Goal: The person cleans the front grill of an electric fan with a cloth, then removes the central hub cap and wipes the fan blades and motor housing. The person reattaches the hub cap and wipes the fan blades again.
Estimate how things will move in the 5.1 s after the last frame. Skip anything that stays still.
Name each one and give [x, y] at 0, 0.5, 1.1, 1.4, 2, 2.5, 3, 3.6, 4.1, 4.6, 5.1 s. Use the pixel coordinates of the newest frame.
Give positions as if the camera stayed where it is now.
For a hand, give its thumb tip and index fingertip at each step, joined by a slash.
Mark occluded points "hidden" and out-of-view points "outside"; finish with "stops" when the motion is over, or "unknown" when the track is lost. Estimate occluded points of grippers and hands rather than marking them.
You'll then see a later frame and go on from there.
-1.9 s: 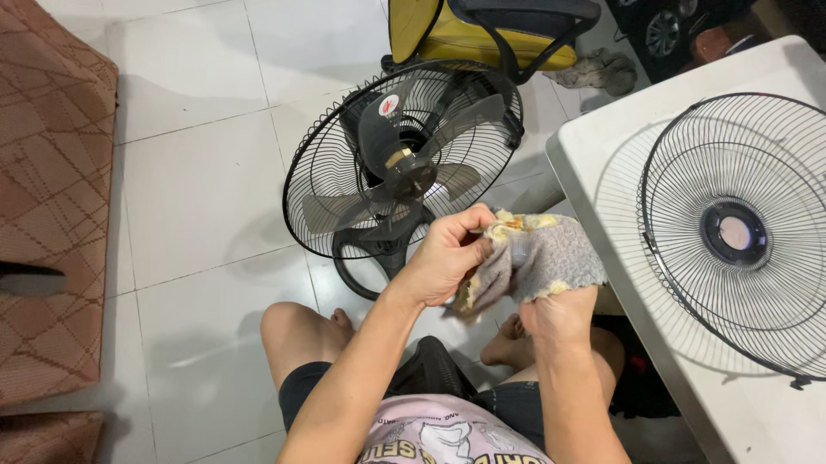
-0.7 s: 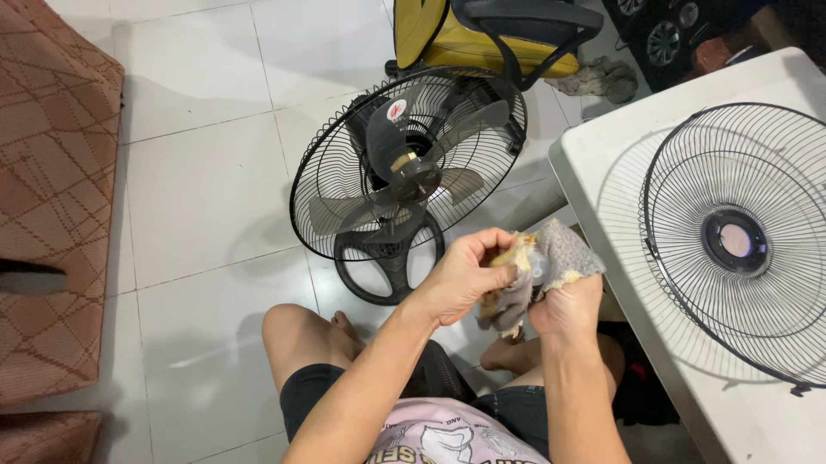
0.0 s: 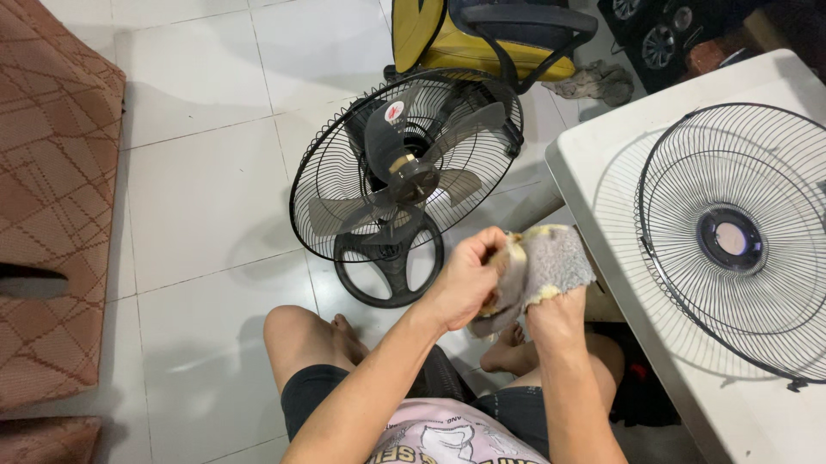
grey and yellow cloth: [536, 271] [525, 268] [544, 274] [532, 271] [508, 269] [488, 262] [541, 313] [491, 272] [512, 272] [459, 256] [445, 254]
translucent white hub cap: [522, 254] [510, 247] [530, 252] [515, 232] [481, 223] [512, 239] [567, 261] [711, 271] [702, 260] stops
left hand: [516, 257]/[507, 260] [487, 234]/[488, 235] [523, 272]/[516, 259] [504, 248]/[500, 236] [460, 226]/[466, 213] [488, 231]/[495, 232] [537, 265]/[536, 275] [493, 246]/[500, 250] [509, 251]/[511, 259] [461, 245]/[460, 229] [433, 233]/[412, 217]
right hand: [532, 252]/[537, 238] [537, 243]/[524, 231] [557, 240]/[549, 231] [535, 250]/[533, 234] [529, 296]/[521, 266] [575, 279]/[567, 266] [581, 272]/[596, 248] [696, 270]/[723, 264] [502, 304]/[511, 263] [460, 282]/[453, 263] [450, 263]/[444, 242]

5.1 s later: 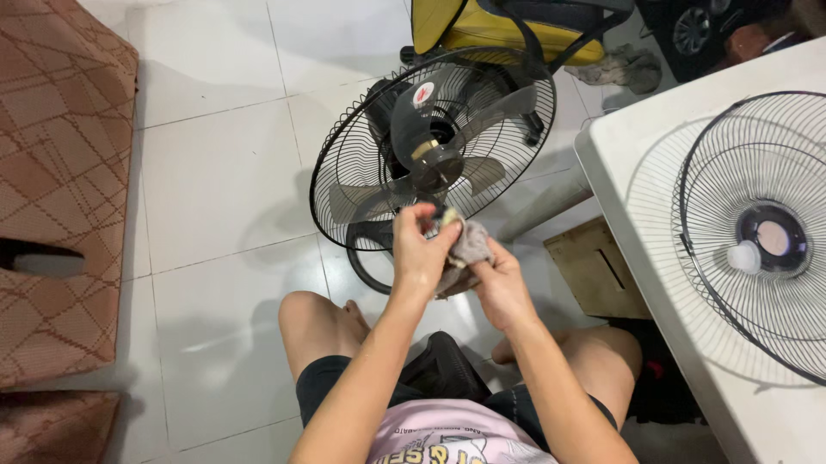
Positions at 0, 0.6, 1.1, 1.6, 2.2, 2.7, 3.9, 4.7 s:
grey and yellow cloth: [465, 247] [467, 245] [432, 221] [432, 211] [434, 209] [442, 217] [434, 218] [430, 216]
left hand: [454, 226]/[432, 209] [396, 176]/[409, 154] [412, 156]/[422, 156] [416, 129]/[452, 146] [418, 121]/[447, 156] [423, 137]/[445, 154] [426, 145]/[441, 161] [424, 155]/[440, 164]
right hand: [470, 256]/[464, 235] [479, 219]/[483, 221] [436, 183]/[471, 155] [425, 153]/[439, 149] [422, 155]/[447, 146] [453, 180]/[488, 154] [442, 183]/[448, 189] [447, 183]/[452, 185]

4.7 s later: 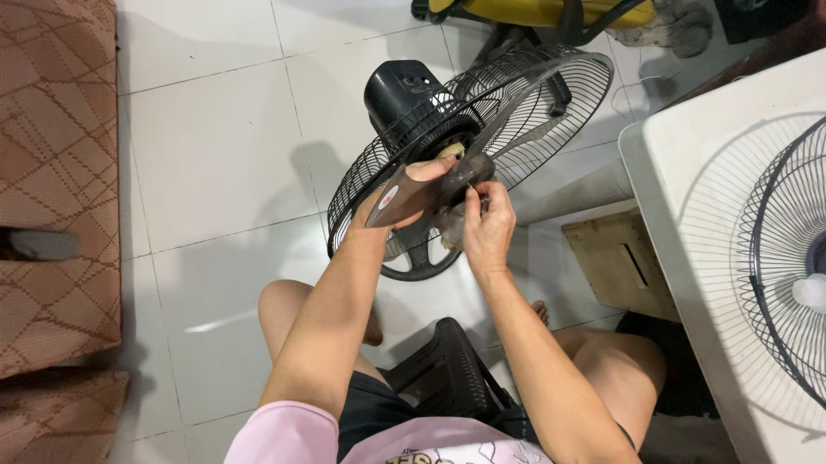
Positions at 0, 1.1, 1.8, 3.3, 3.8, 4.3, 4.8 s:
grey and yellow cloth: [450, 228] [467, 228] [466, 239] [750, 143] stops
left hand: [445, 158]/[464, 167] [406, 150]/[452, 164] [460, 180]/[471, 187] [455, 171]/[466, 165] [455, 156]/[472, 151] [475, 139]/[492, 133] [475, 142]/[491, 135]
right hand: [472, 190]/[477, 192] [477, 182]/[474, 174] [474, 195]/[472, 186] [607, 165]/[615, 154] [435, 167]/[502, 150] [451, 165]/[495, 161] [445, 169]/[493, 166]

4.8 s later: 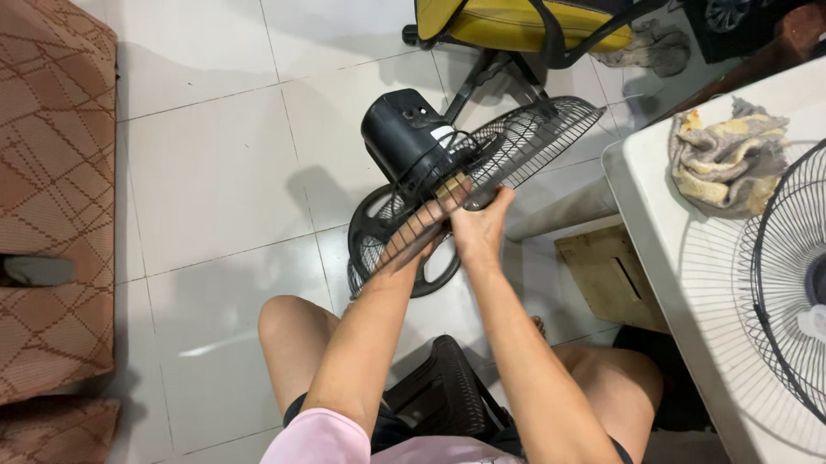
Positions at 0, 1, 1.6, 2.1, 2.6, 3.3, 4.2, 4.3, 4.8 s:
black electric fan with grey blades: [472, 184] [476, 182] [467, 177] [456, 185] [465, 180] [464, 185] [471, 168] stops
left hand: [475, 164]/[489, 157] [445, 216]/[448, 213] [420, 211]/[432, 194] [421, 150]/[437, 156] [419, 228]/[449, 199] [433, 197]/[441, 177] [462, 167]/[484, 142] [463, 172]/[487, 145] [455, 185]/[488, 152]
right hand: [446, 190]/[492, 187] [460, 185]/[489, 191] [434, 186]/[494, 173] [492, 184]/[475, 189] [501, 156]/[490, 158] [459, 176]/[513, 166] [452, 161]/[505, 160] [453, 169]/[501, 173] [452, 173]/[507, 171]

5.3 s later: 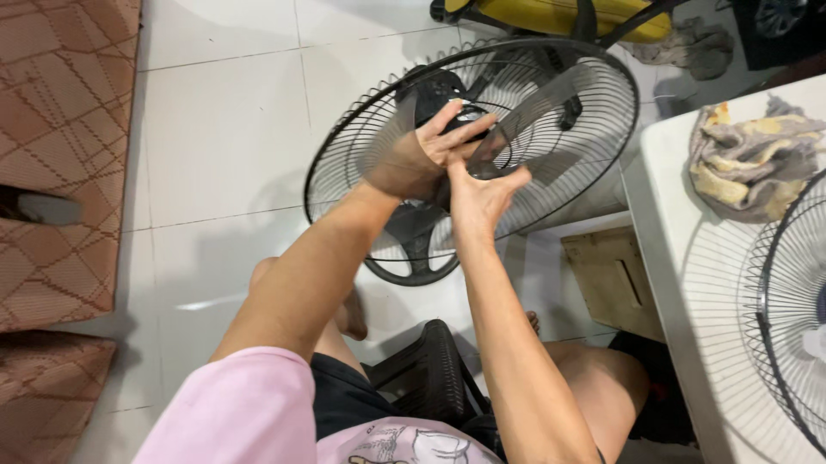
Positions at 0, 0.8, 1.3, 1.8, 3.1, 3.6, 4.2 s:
black electric fan with grey blades: [478, 157] [460, 168] [460, 168] [480, 165] [497, 161] [495, 161] [488, 148]
left hand: [460, 169]/[496, 144] [455, 157]/[488, 142] [460, 155]/[501, 136] [475, 151]/[505, 130] [486, 140]/[515, 107] [489, 144]/[512, 106] [481, 137]/[502, 99]
right hand: [451, 153]/[518, 160] [460, 196]/[497, 175] [466, 201]/[495, 187] [482, 188]/[490, 178] [494, 174]/[510, 174] [492, 181]/[502, 172] [491, 182]/[518, 169]

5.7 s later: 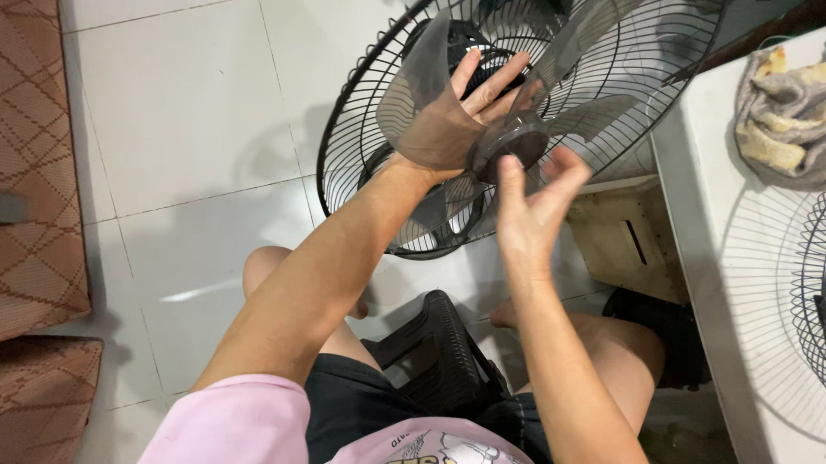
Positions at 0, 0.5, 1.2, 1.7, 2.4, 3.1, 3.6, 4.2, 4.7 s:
black electric fan with grey blades: [511, 139] [516, 130] [516, 115] [514, 122] [519, 128] [504, 140] [511, 141] [515, 139] [516, 155]
left hand: [501, 134]/[532, 89] [500, 115]/[530, 63] [501, 118]/[523, 68] [502, 117]/[529, 75] [505, 119]/[540, 89] [491, 116]/[521, 79] [440, 156]/[471, 113] [526, 218]/[514, 202] [564, 15]/[526, 15]
right hand: [508, 160]/[557, 147] [473, 114]/[569, 119] [479, 101]/[548, 110] [481, 115]/[547, 118] [500, 123]/[553, 132] [555, 152]/[556, 148] [526, 149]/[520, 144] [533, 155]/[520, 152] [527, 166]/[515, 161]

